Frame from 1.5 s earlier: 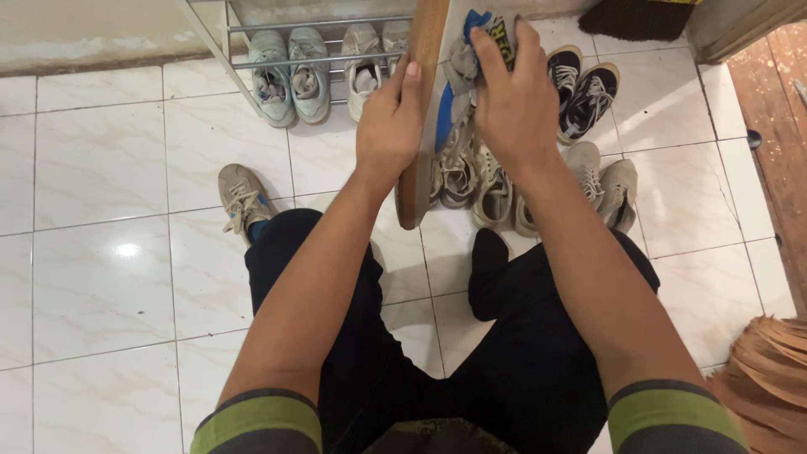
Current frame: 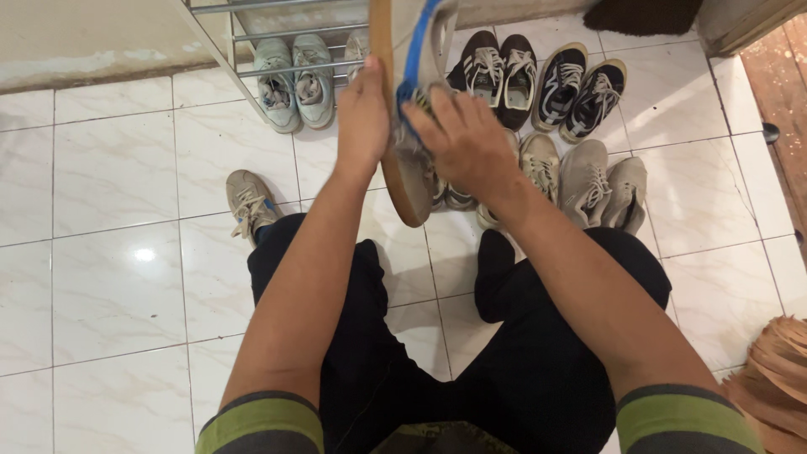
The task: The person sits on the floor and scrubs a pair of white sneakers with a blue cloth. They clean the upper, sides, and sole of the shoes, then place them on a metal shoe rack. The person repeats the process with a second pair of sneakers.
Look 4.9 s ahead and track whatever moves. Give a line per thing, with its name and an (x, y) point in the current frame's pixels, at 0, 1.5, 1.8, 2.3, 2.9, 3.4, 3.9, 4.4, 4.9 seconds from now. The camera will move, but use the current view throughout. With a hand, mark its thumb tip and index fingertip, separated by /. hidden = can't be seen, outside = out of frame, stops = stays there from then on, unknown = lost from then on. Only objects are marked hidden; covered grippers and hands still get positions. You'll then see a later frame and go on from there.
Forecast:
grey sneaker with blue stripe and gum sole: (406, 88) (439, 110) (410, 98) (448, 120) (412, 97) (452, 120) (409, 102) (455, 127) (405, 90)
blue and grey cloth: (416, 111) (487, 52) (421, 103) (489, 57) (421, 107) (501, 39) (423, 105) (499, 37) (417, 110)
left hand: (373, 59)/(394, 76) (426, 87)/(418, 64) (392, 67)/(388, 57) (435, 98)/(427, 72) (395, 71)/(388, 52) (438, 100)/(430, 70) (395, 69)/(389, 54) (434, 93)/(433, 80) (374, 58)/(365, 33)
right hand: (424, 132)/(412, 102) (492, 84)/(493, 40) (427, 136)/(420, 96) (487, 77)/(496, 37) (424, 138)/(422, 99) (499, 65)/(510, 26) (433, 129)/(421, 93) (495, 63)/(496, 19) (428, 138)/(413, 103)

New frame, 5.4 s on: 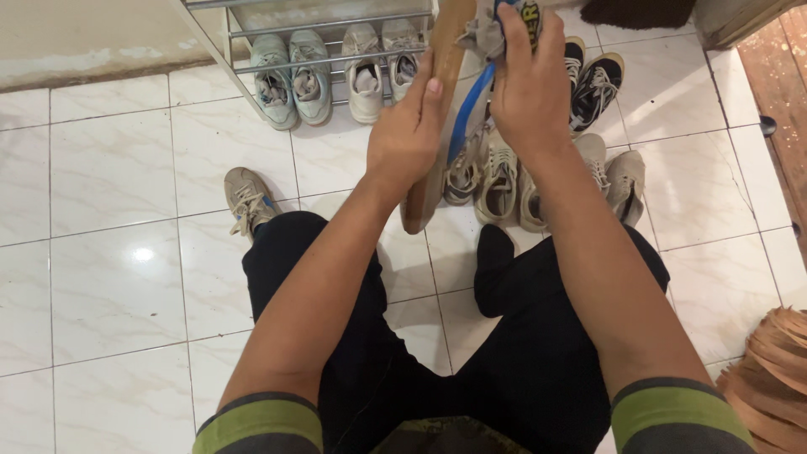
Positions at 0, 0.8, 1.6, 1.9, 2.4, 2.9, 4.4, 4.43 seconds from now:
grey sneaker with blue stripe and gum sole: (451, 107) (408, 90) (392, 84) (420, 93) (428, 103) (396, 87) (407, 95) (405, 92)
blue and grey cloth: (501, 28) (423, 93) (406, 124) (437, 74) (449, 68) (409, 137) (431, 80) (429, 84)
left hand: (435, 85)/(427, 49) (374, 54)/(372, 26) (348, 45)/(348, 15) (387, 58)/(377, 22) (409, 74)/(402, 38) (352, 45)/(351, 19) (364, 49)/(362, 15) (360, 48)/(358, 16)
right hand: (501, 58)/(506, 11) (435, 117)/(418, 87) (425, 152)/(401, 120) (439, 106)/(432, 66) (458, 99)/(448, 60) (417, 164)/(401, 137) (447, 102)/(438, 49) (437, 109)/(430, 58)

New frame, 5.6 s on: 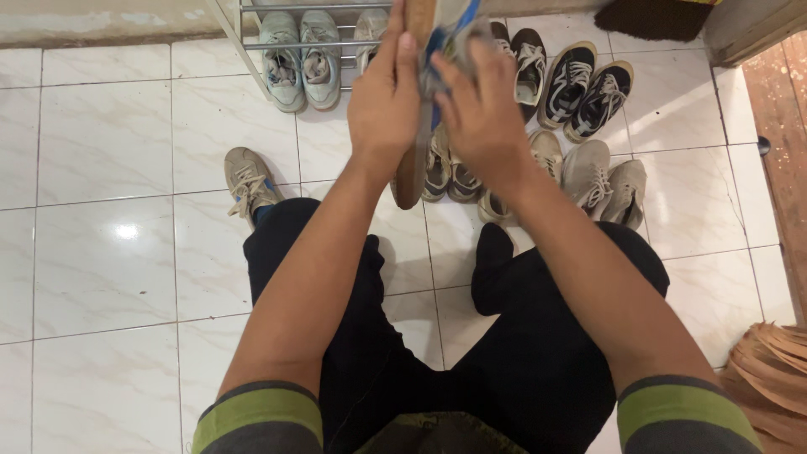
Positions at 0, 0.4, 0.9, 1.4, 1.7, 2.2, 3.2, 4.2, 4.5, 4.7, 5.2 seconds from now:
grey sneaker with blue stripe and gum sole: (426, 82) (383, 74) (439, 84) (425, 76) (448, 89) (407, 80) (446, 101) (435, 100) (407, 77) (405, 76) (427, 77)
blue and grey cloth: (446, 59) (403, 158) (492, 29) (430, 89) (487, 36) (419, 95) (483, 34) (466, 52) (420, 142) (420, 154) (434, 129)
left hand: (406, 42)/(396, 4) (323, 10)/outside (417, 52)/(408, 4) (415, 50)/outside (437, 63)/(431, 9) (388, 37)/(383, 3) (428, 61)/(426, 23) (415, 52)/(411, 20) (367, 34)/(367, 6) (368, 35)/(367, 8) (398, 42)/(392, 7)
right hand: (438, 96)/(440, 56) (414, 189)/(400, 169) (495, 64)/(507, 13) (440, 123)/(431, 85) (488, 68)/(497, 25) (424, 135)/(413, 102) (489, 60)/(491, 24) (464, 77)/(469, 42) (420, 151)/(416, 123) (419, 162)/(413, 138) (429, 135)/(433, 108)

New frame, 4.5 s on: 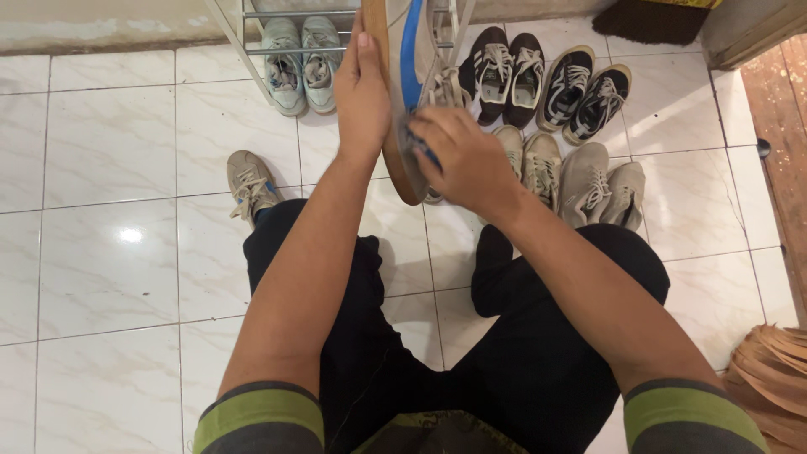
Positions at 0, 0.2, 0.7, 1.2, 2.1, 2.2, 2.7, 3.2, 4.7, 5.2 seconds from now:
grey sneaker with blue stripe and gum sole: (406, 78) (404, 77) (425, 78) (390, 73) (438, 106) (436, 109) (421, 105) (457, 121) (460, 121) (405, 133)
blue and grey cloth: (419, 141) (419, 153) (433, 128) (452, 155) (472, 121) (470, 123) (507, 76) (494, 68) (471, 74) (412, 72)
left hand: (366, 36)/(366, 9) (367, 38)/(366, 11) (397, 43)/(390, 10) (340, 26)/outside (399, 44)/(404, 32) (400, 46)/(408, 42) (387, 42)/(392, 36) (439, 73)/(435, 51) (453, 78)/(438, 42) (379, 39)/(377, 27)
right hand: (420, 150)/(415, 122) (418, 162)/(412, 137) (428, 134)/(431, 107) (449, 165)/(443, 147) (437, 136)/(437, 101) (436, 137)/(435, 105) (483, 78)/(517, 43) (470, 56)/(503, 29) (466, 68)/(459, 45) (408, 127)/(410, 71)

